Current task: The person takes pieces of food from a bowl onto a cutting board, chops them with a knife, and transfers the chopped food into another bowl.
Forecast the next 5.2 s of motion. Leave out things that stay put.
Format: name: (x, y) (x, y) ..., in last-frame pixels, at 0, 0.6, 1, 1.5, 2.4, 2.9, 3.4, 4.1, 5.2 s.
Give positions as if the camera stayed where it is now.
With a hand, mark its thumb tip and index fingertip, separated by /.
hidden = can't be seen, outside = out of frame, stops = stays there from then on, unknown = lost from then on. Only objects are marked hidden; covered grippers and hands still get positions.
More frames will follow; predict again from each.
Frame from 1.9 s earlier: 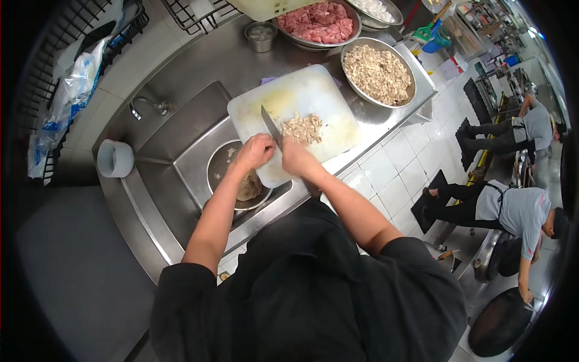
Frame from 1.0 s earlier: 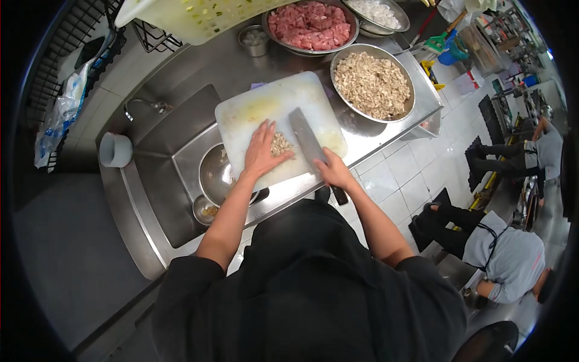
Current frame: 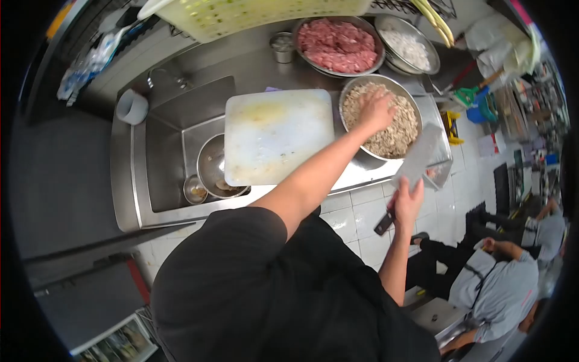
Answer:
steel cleaver with a dark handle: (415, 163) (263, 118) (276, 134) (272, 135) (275, 136) (270, 134) (293, 136) (297, 137) (282, 157)
handful of beige food pieces: (229, 175) (229, 175) (229, 175) (229, 175) (254, 150) (225, 136) (283, 156) (283, 156) (280, 161)
left hand: (390, 105)/(388, 94) (197, 148)/(197, 146) (231, 181)/(231, 179) (216, 156)/(218, 152) (253, 151)/(250, 149) (210, 135)/(213, 130) (221, 133)/(223, 130) (246, 178)/(247, 180) (274, 159)/(277, 155)
right hand: (404, 177)/(406, 174) (270, 143)/(276, 139) (278, 155)/(285, 151) (274, 156)/(280, 154) (273, 156)/(281, 153) (274, 154)/(281, 152) (293, 155)/(304, 148) (296, 156)/(308, 150) (296, 185)/(297, 179)

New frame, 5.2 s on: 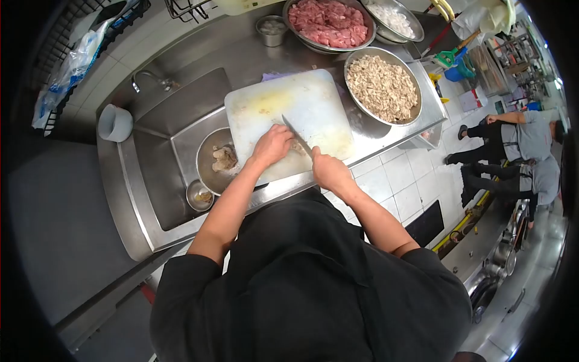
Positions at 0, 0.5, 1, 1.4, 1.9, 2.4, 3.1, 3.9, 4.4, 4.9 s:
steel cleaver with a dark handle: (300, 138) (284, 122) (284, 129) (280, 122) (284, 134) (311, 128) (289, 132) (275, 132) (284, 112) (312, 138)
handful of beige food pieces: (293, 145) (285, 142) (283, 141) (285, 140) (286, 146) (290, 147) (268, 143) (261, 138) (261, 138) (280, 146)
left hand: (290, 143)/(291, 138) (282, 143)/(286, 141) (277, 143)/(281, 140) (274, 143)/(277, 141) (278, 153)/(280, 141) (288, 155)/(294, 141) (278, 142)/(282, 139) (266, 145)/(269, 142) (265, 143)/(267, 139) (296, 161)/(283, 124)
right hand: (321, 164)/(319, 158) (299, 149)/(301, 137) (293, 151)/(294, 145) (281, 149)/(287, 143) (310, 145)/(305, 140) (319, 152)/(323, 146) (290, 155)/(298, 146) (275, 161)/(280, 155) (285, 138)/(292, 133) (314, 161)/(319, 156)

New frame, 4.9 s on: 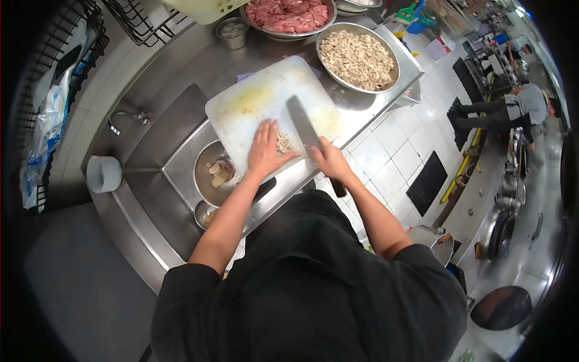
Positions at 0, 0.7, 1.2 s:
steel cleaver with a dark handle: (305, 127) (362, 85) (324, 105)
handful of beige food pieces: (282, 143) (390, 55) hidden
left hand: (297, 153)/(273, 121) (350, 51)/(345, 43) (239, 81)/(236, 78)
right hand: (314, 148)/(317, 141) (365, 109)/(364, 108) (338, 126)/(341, 126)

